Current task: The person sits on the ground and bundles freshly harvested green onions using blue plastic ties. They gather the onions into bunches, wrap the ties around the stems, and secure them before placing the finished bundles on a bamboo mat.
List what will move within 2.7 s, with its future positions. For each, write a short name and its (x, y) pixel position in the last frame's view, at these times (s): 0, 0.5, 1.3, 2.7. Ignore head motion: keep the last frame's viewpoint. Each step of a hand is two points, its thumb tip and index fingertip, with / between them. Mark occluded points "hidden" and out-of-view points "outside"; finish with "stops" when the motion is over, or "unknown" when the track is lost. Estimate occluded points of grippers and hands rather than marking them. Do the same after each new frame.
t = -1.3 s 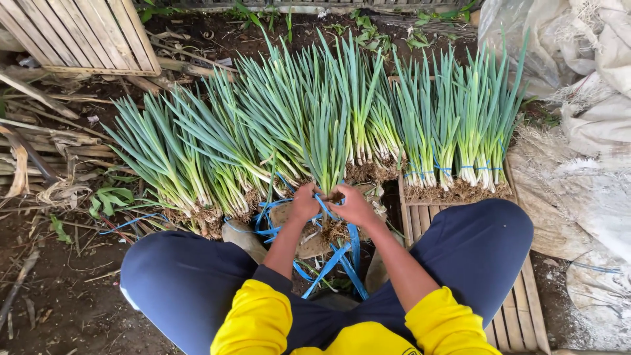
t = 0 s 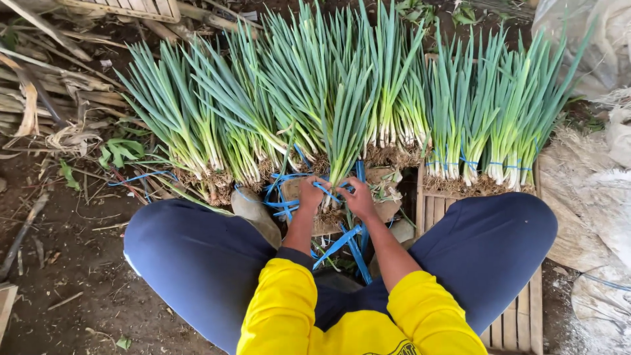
left hand: (328, 183)/(327, 185) (326, 186)/(324, 190) (306, 183)/(309, 186) (316, 193)/(319, 190)

